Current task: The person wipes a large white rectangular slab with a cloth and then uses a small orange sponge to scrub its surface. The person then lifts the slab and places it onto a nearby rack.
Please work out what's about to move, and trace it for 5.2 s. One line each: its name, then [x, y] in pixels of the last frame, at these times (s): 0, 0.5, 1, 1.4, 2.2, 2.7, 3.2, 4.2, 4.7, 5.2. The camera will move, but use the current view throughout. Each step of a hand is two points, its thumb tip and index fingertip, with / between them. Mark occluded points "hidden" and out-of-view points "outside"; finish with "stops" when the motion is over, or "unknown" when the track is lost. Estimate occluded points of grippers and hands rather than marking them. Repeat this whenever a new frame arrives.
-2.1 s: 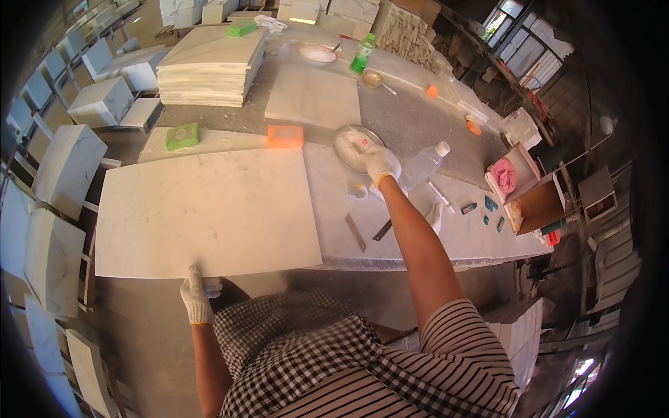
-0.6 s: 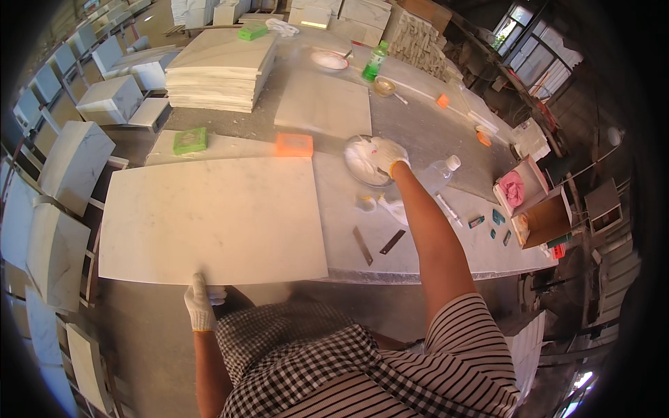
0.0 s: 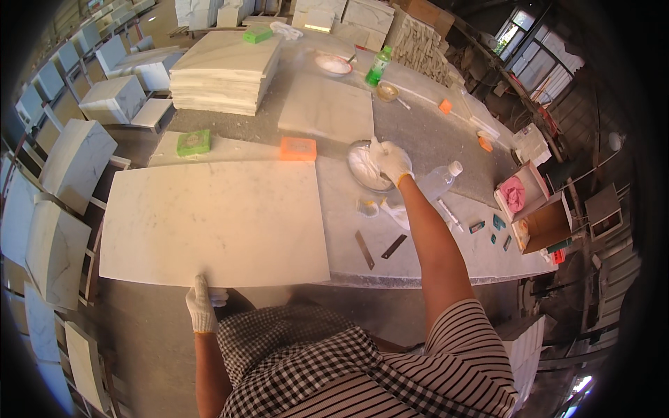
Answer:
flat steel scraper blade: [365, 250] [365, 250] [365, 250] [365, 250] [377, 216] [368, 167] [368, 166] [221, 271] [177, 276] [171, 275]
left hand: [197, 273]/[213, 285] [197, 272]/[213, 285] [197, 272]/[213, 284] [196, 270]/[213, 281] [195, 268]/[212, 280] [196, 269]/[213, 280] [198, 270]/[214, 281] [215, 277]/[229, 279] [200, 277]/[212, 278] [197, 271]/[214, 272]
right hand: [372, 145]/[378, 151] [367, 145]/[370, 146] [377, 168]/[378, 165] [357, 258]/[366, 243] [379, 231]/[378, 227] [372, 166]/[368, 166] [372, 162]/[369, 165] [249, 261]/[248, 260] [203, 264]/[202, 267] [200, 263]/[199, 262]

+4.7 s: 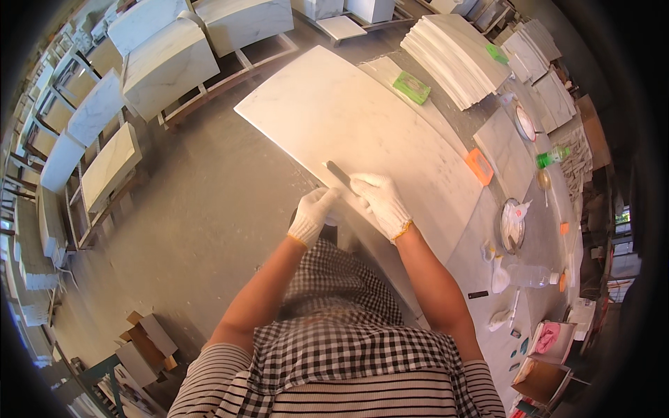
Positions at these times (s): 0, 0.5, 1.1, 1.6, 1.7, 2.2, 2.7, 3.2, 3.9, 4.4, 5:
flat steel scraper blade: [340, 175] [329, 168] [327, 170] [326, 171] [324, 171] [312, 164] [311, 165] [316, 159] [320, 161] [365, 158] [510, 231]
left hand: [335, 190]/[340, 198] [340, 184]/[345, 195] [340, 184]/[345, 196] [342, 185]/[344, 198] [341, 185]/[345, 198] [357, 201]/[357, 206] [354, 203]/[355, 204] [357, 201]/[357, 205] [357, 198]/[354, 206] [356, 196]/[353, 206] [345, 195]/[342, 207]
right hand: [355, 183]/[348, 184] [349, 179]/[345, 178] [350, 180]/[347, 177] [347, 177]/[346, 174] [350, 173]/[350, 170] [332, 179]/[334, 173] [333, 184]/[330, 177] [336, 178]/[328, 172] [340, 177]/[338, 170] [362, 167]/[359, 155] [507, 237]/[506, 240]

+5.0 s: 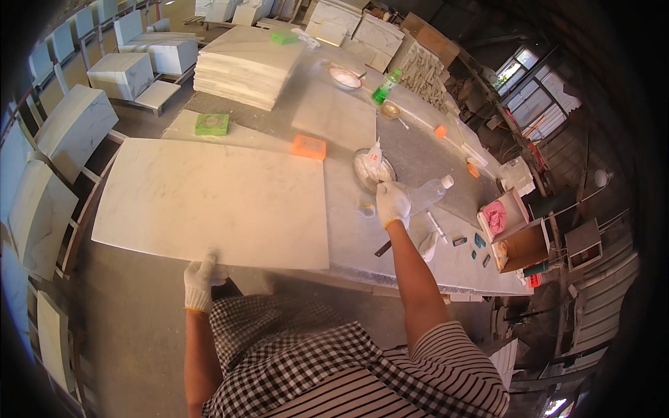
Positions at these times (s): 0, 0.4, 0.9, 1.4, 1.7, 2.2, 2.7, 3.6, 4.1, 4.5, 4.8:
small white glue bottle: [374, 156] [377, 151] [361, 134] [201, 232] [193, 243] [190, 245] [190, 245] [190, 241] [194, 240] [197, 237] [230, 210]
left hand: [210, 253]/[216, 263] [209, 253]/[216, 265] [221, 248]/[227, 262] stops
right hand: [379, 183]/[382, 185] [377, 147]/[380, 154] [354, 135]/[350, 143] [204, 233]/[203, 223] [199, 239]/[196, 229] [192, 244]/[199, 234] [192, 243]/[200, 234] [195, 237]/[203, 231] [199, 236]/[205, 230] [202, 233]/[203, 228] [235, 210]/[230, 206]

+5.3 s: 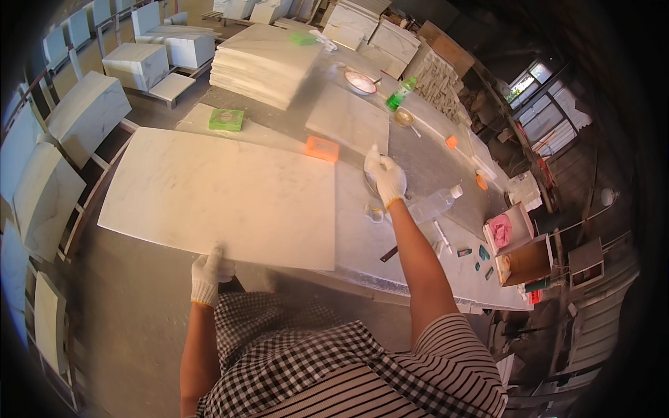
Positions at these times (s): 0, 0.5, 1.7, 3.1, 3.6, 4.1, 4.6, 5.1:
flat steel scraper blade: hidden hidden [351, 185] [316, 212] [315, 211] [315, 213] stops
left hand: [218, 245]/[226, 260] [214, 248]/[223, 263] [228, 237]/[237, 252] [220, 238]/[235, 254] [221, 239]/[236, 255] [221, 239]/[236, 254] [219, 241]/[231, 251] [218, 241]/[230, 252]
right hand: [371, 158]/[373, 163] [381, 154]/[382, 163] [360, 197]/[361, 198] [322, 227]/[325, 217] [322, 226]/[325, 217] [322, 228]/[325, 219] [318, 232]/[320, 222] [317, 230]/[319, 222]

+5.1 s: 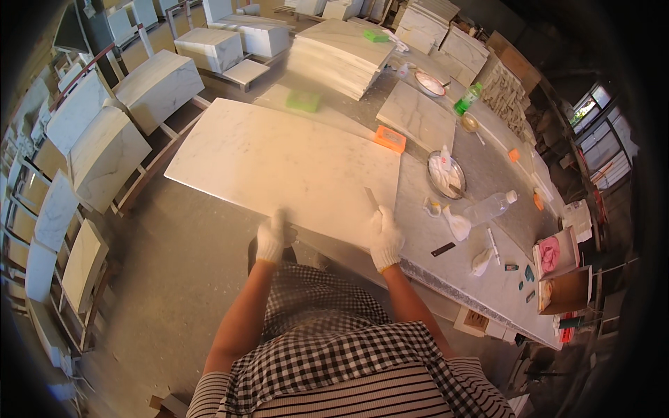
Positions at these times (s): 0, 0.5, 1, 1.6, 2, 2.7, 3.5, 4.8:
flat steel scraper blade: [372, 200] [372, 200] [372, 201] [344, 195] [252, 188] [244, 190] stops
left hand: [280, 209]/[289, 223] [280, 209]/[289, 223] [280, 209]/[289, 224] [284, 208]/[296, 225] [296, 210]/[299, 226] stops
right hand: [376, 215]/[379, 208] [376, 215]/[380, 207] [377, 215]/[380, 209] [354, 206]/[355, 202] [266, 188]/[267, 184] [257, 189]/[249, 182] [266, 196]/[257, 188] [258, 194]/[252, 190]

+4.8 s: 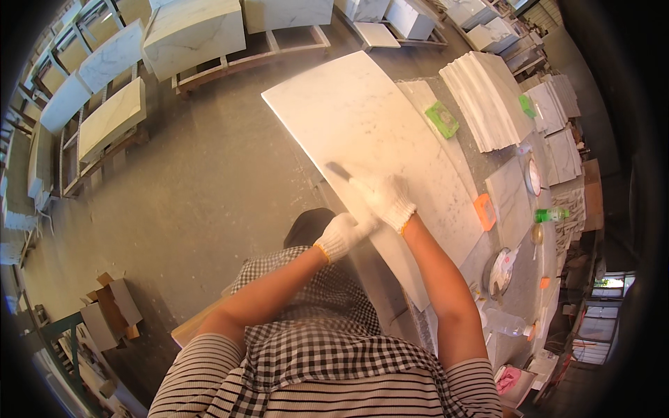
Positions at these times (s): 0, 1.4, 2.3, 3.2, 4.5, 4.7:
flat steel scraper blade: [340, 171] [336, 171] [313, 259] [493, 277] stops
clear plastic bottle with white cap: [507, 323] [507, 323] [507, 323] [507, 323] [331, 238] [302, 220]
left hand: [376, 222]/[362, 235] [376, 220]/[360, 235] [303, 232]/[302, 250] [299, 213]/[299, 223] [361, 288]/[368, 245] [318, 258]/[319, 220]
right hand: [353, 183]/[347, 172] [353, 187]/[351, 173] [316, 271]/[310, 250] [492, 288]/[494, 287] [440, 296]/[460, 280] [468, 307]/[473, 306]

